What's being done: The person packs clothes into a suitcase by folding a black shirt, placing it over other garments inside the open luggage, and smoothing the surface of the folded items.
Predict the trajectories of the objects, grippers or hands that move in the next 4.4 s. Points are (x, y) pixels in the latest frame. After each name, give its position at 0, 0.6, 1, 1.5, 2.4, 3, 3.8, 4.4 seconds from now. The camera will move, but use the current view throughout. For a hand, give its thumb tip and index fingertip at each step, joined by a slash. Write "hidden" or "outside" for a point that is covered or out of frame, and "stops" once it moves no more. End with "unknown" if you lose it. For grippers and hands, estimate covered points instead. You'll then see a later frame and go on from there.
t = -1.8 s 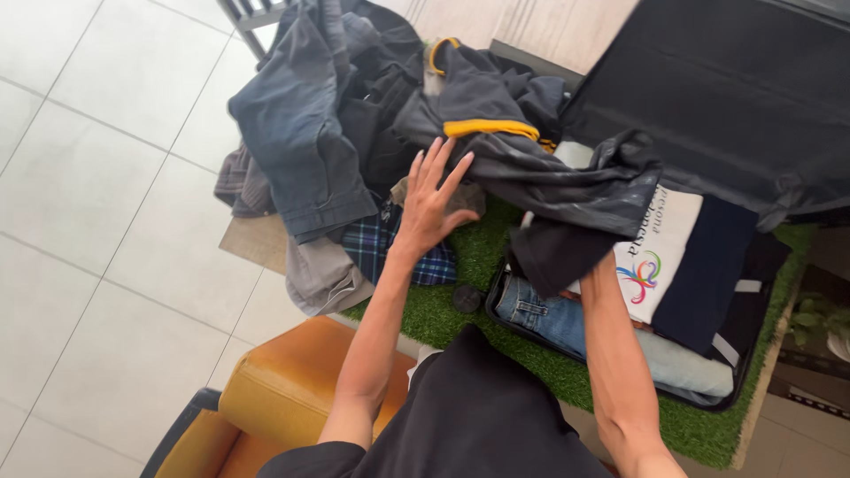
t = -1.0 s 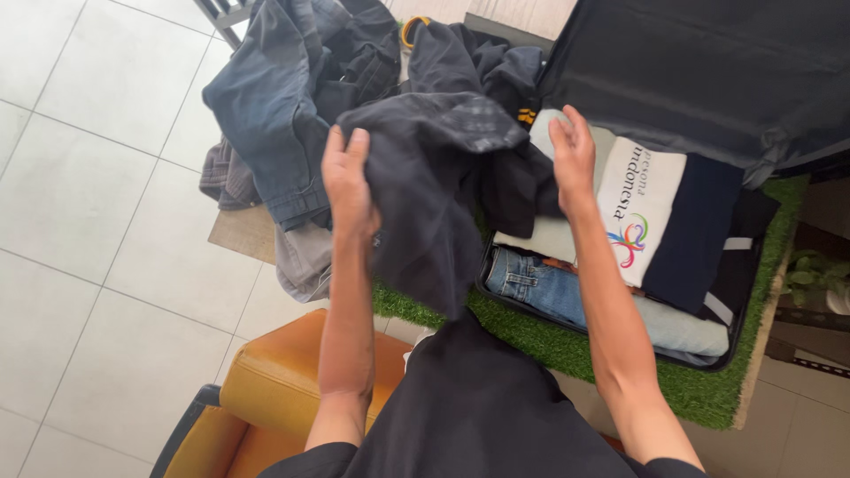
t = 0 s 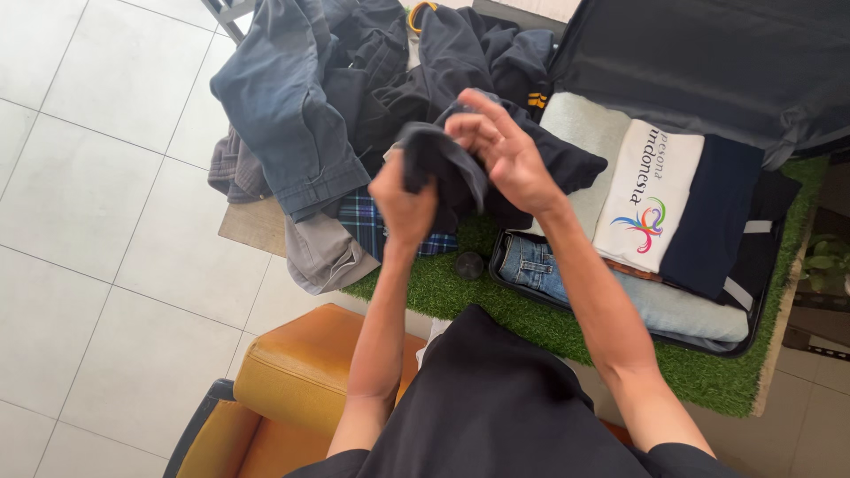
black AC Milan T-shirt: (471, 159) (408, 168) (497, 200) (539, 224) (607, 256) (625, 271) (606, 248) (630, 224)
left hand: (429, 171)/(420, 149) (297, 150)/(280, 138) (386, 147)/(388, 139) (494, 204)/(482, 187) (539, 164)/(539, 158) (555, 150)/(558, 140) (546, 144)/(534, 150) (558, 79)/(561, 69)
right hand: (474, 177)/(454, 117) (504, 132)/(498, 115) (611, 153)/(596, 144) (620, 225)/(648, 202) (745, 267)/(777, 242) (849, 279)/outside (750, 260)/(766, 260) outside

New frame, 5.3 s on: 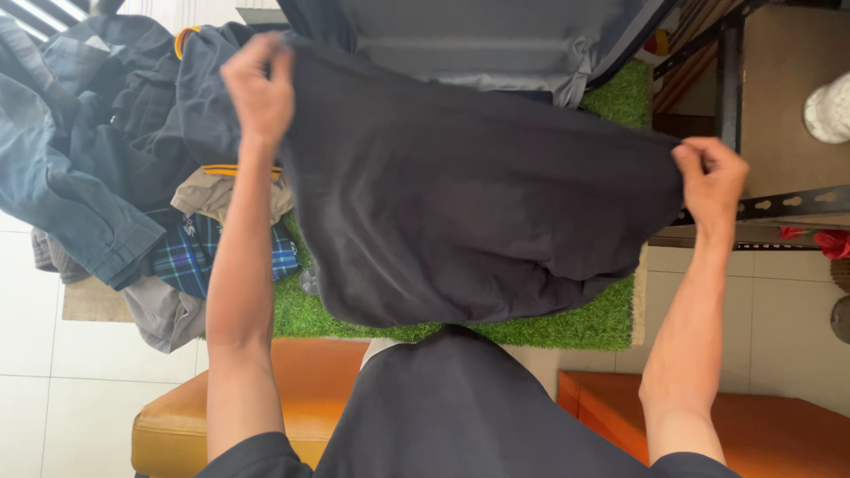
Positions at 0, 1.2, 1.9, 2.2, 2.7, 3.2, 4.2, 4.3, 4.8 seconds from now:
black AC Milan T-shirt: (475, 193) (484, 189) (470, 196) (457, 203) (466, 210) (465, 221) (474, 242) (474, 246) (466, 250)
left hand: (286, 47)/(281, 40) (327, 16)/(330, 5) (319, 138)/(312, 136) (299, 138)/(298, 139) (322, 244)/(306, 242) (344, 307)/(331, 310) (364, 315)/(366, 326) (359, 323)/(363, 314) (359, 341)/(363, 316)
right hand: (678, 148)/(679, 147) (741, 113)/(736, 114) (626, 177)/(628, 170) (641, 220)/(640, 215) (613, 289)/(580, 301) (612, 275)/(589, 264) (636, 311)/(627, 302) (637, 313)/(629, 306) (643, 322)/(624, 320)

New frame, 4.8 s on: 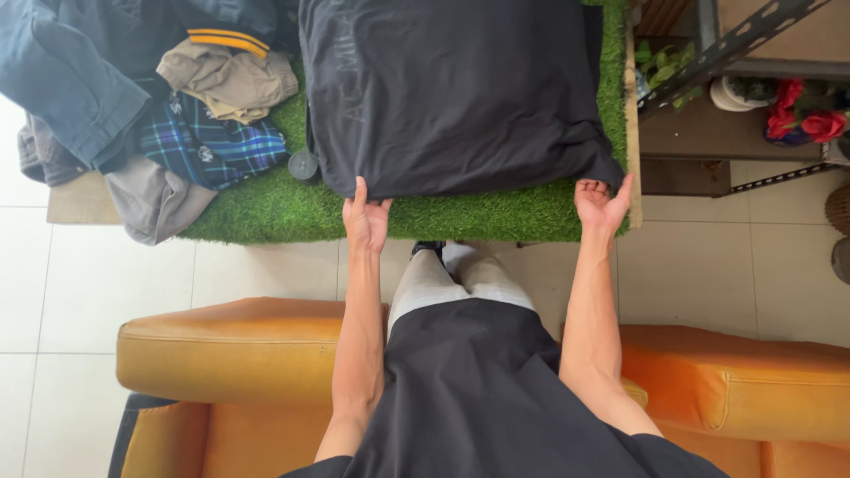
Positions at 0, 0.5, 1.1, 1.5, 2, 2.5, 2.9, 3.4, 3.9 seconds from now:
left hand: (356, 180)/(359, 169) (315, 168)/(315, 154) (376, 213)/(369, 202) (347, 192)/(323, 167) (334, 177)/(317, 167) (335, 155)/(309, 113) (280, 129)/(274, 120) (311, 103)/(295, 98) (348, 189)/(346, 191)
right hand: (635, 169)/(617, 173) (657, 163)/(641, 156) (635, 206)/(623, 201) (684, 163)/(663, 148) (633, 189)/(621, 185) (630, 192)/(622, 188) (627, 192)/(619, 189) (622, 194)/(617, 194) (641, 184)/(624, 180)

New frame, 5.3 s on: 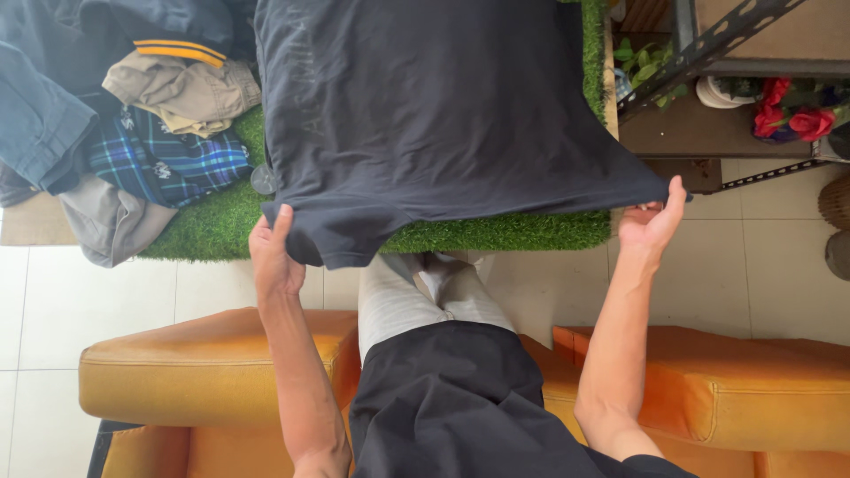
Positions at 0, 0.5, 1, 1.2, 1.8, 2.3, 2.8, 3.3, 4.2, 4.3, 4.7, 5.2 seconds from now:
black AC Milan T-shirt: (432, 104) (423, 56) (427, 46) (423, 49) (425, 65) (426, 60) (434, 62) (441, 47) (417, 47) (418, 48) (414, 40) (417, 59)
left hand: (284, 206)/(291, 200) (248, 108)/(265, 108) (273, 80)/(286, 74) (297, 95)/(265, 86) (468, 153)/(474, 140) (485, 162)/(493, 146) (492, 155)/(498, 145) (492, 155)/(495, 145) (313, 108)/(326, 67) (306, 91)/(321, 69) (324, 82)/(300, 48) (323, 160)/(324, 182)
right hand: (679, 180)/(665, 189) (690, 89)/(676, 107) (634, 77)/(620, 83) (624, 121)/(614, 123) (607, 154)/(604, 159) (574, 172)/(544, 181) (589, 151)/(582, 130) (662, 119)/(627, 95) (563, 115)/(564, 83) (565, 115)/(565, 95) (596, 124)/(594, 136) (589, 151)/(575, 160)

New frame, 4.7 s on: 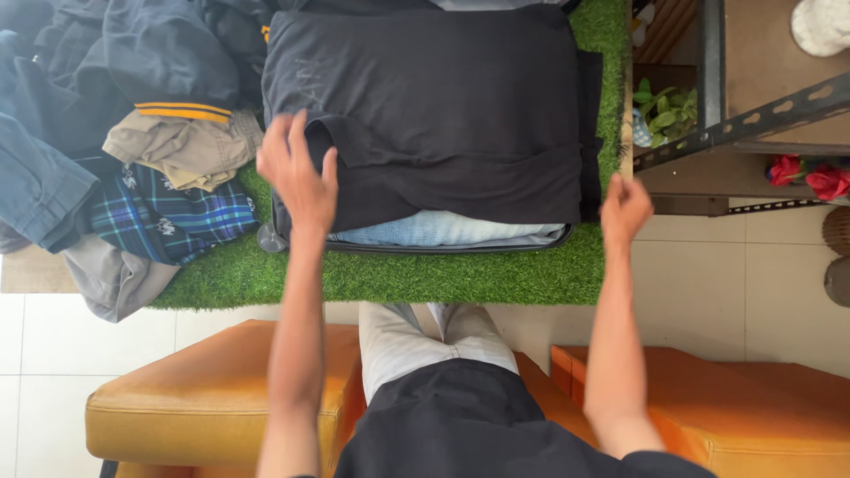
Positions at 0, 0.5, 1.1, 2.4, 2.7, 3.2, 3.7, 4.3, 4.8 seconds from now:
black AC Milan T-shirt: (432, 114) (432, 119) (428, 126) (424, 150) (425, 137) (405, 111) (369, 95) (375, 117) (351, 120)
left hand: (333, 155)/(308, 125) (328, 216)/(329, 237) (290, 216)/(262, 225) (424, 193)/(422, 182) (429, 196)/(428, 176) (440, 242)/(440, 195) (284, 168)/(268, 129) (289, 125)/(274, 86) (270, 150)/(258, 145)
right hand: (615, 176)/(612, 187) (605, 199)/(590, 208) (634, 189)/(630, 197) (585, 178)/(587, 174) (585, 175)/(590, 163) (506, 211)/(562, 162) (346, 197)/(344, 166) (368, 132)/(377, 118) (373, 158)/(369, 147)

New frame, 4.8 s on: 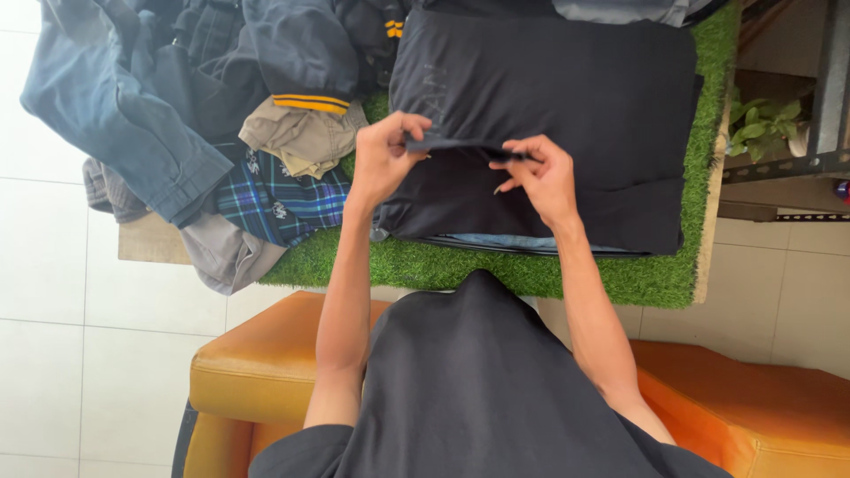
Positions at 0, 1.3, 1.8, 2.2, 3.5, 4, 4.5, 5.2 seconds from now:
black AC Milan T-shirt: (542, 130) (527, 143) (512, 145) (504, 142) (537, 145) (553, 136) (561, 129) (548, 125)
left hand: (428, 145)/(418, 139) (380, 235)/(371, 218) (370, 233)/(362, 211) (377, 233)/(363, 200) (465, 173)/(463, 139) (567, 189)/(575, 148) (492, 41)/(491, 20) outside
right hand: (512, 161)/(510, 150) (387, 169)/(396, 146) (394, 152)/(404, 151) (396, 150)/(406, 149) (602, 178)/(610, 161) (696, 209)/(678, 202) (704, 95)/(701, 84) (685, 64)/(682, 59)

